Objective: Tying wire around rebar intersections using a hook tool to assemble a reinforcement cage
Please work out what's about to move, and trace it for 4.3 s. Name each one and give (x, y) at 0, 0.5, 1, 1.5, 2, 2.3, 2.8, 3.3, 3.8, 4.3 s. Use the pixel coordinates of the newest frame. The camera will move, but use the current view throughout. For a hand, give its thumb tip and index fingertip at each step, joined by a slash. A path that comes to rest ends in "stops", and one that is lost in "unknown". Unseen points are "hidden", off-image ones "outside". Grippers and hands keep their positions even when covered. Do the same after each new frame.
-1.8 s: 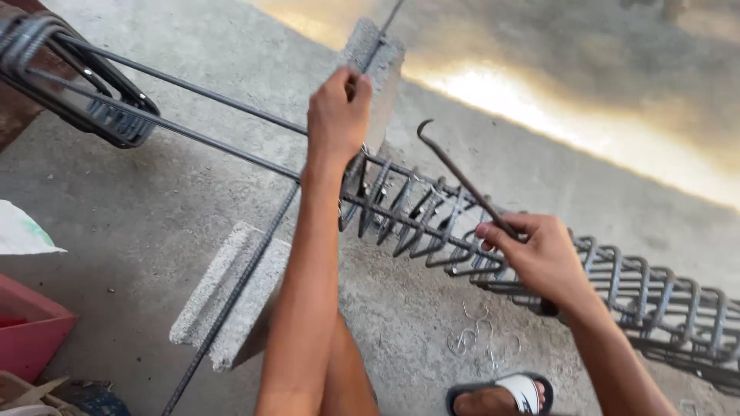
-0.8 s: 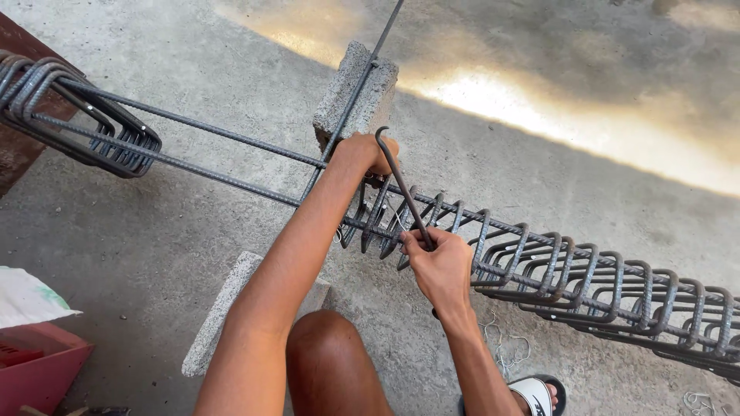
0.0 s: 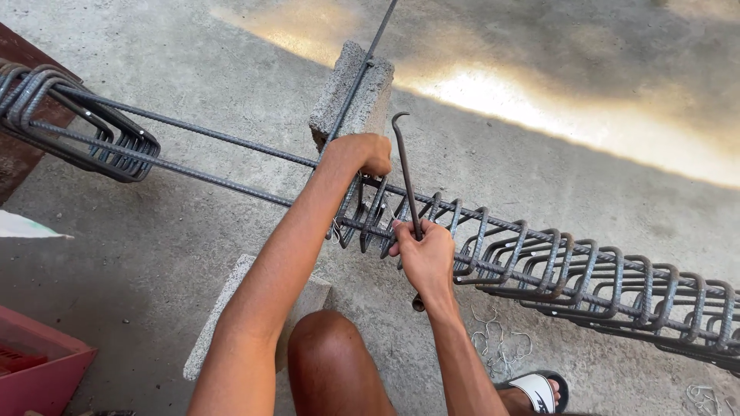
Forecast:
T-handled steel hook tool: (413, 208) (403, 203) (406, 199) (411, 177) (414, 171) (413, 168) (405, 139) (406, 145) (449, 184) (415, 288)
short piece of tie wire: (393, 213) (389, 210) (379, 197) (390, 198) (382, 184) (384, 183) (388, 168) (390, 171) (393, 170) hidden
left hand: (373, 168)/(373, 177) (372, 174)/(372, 169) (373, 161)/(382, 161) (379, 165)/(387, 167) (374, 167)/(379, 167) (375, 166)/(382, 163) (376, 169)/(386, 162) (394, 184)/(383, 166) (407, 176)/(384, 166) (396, 163)/(378, 166)
right hand: (398, 227)/(394, 241) (392, 222)/(390, 233) (391, 221)/(392, 230) (395, 208)/(393, 215) (394, 196)/(392, 202) (398, 198)/(393, 205) (400, 171)/(402, 176) (400, 171)/(405, 178) (438, 205)/(432, 207) (424, 299)/(400, 311)

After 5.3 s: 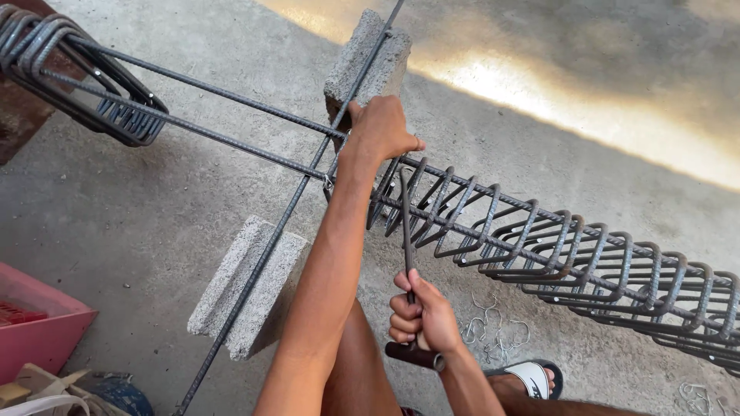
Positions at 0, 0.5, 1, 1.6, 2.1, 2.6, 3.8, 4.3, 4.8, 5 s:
T-handled steel hook tool: (409, 263) (400, 240) (404, 241) (418, 242) (444, 237) (477, 225) (507, 206) (508, 210) (471, 237) (473, 233)
left hand: (424, 148)/(400, 140) (413, 142)/(402, 142) (413, 143)/(404, 139) (420, 137)/(401, 136) (422, 136)/(399, 137) (414, 132)/(398, 131) (400, 131)/(395, 128) (414, 129)/(394, 123) (398, 132)/(393, 126) (395, 130)/(395, 128)
right hand: (415, 272)/(409, 293) (408, 238)/(398, 254) (410, 246)/(397, 255) (453, 247)/(405, 240) (498, 289)/(451, 246) (541, 265)/(497, 235) (569, 231)/(526, 210) (586, 254)/(601, 249) (482, 325)/(492, 248) (474, 325)/(491, 245)

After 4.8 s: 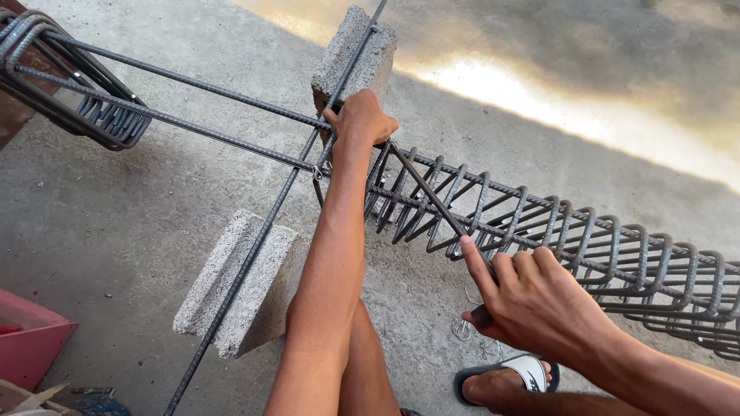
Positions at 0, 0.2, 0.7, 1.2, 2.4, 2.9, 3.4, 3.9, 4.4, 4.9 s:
T-handled steel hook tool: (452, 223) (454, 219) (445, 214) (441, 225) (451, 203) (411, 167) (394, 185) (419, 199) (441, 213) (414, 207)
short piece of tie wire: (390, 143) (392, 142) (390, 142) (390, 146) hidden (343, 119) stops
left hand: (382, 126)/(377, 121) (379, 125)/(379, 122) (378, 120)/(378, 118) (377, 123)/(377, 116) (374, 108)/(368, 97) (363, 176)/(363, 173) (362, 182)/(357, 192) (354, 192)/(353, 197) stops
right hand: (464, 309)/(472, 233) (456, 310)/(472, 231) (462, 282)/(465, 230) (466, 283)/(456, 246) (481, 259)/(476, 232) (420, 199)/(417, 187) (394, 224)/(400, 197) (414, 259)/(424, 221) (431, 278)/(452, 238) (415, 263)/(419, 229)

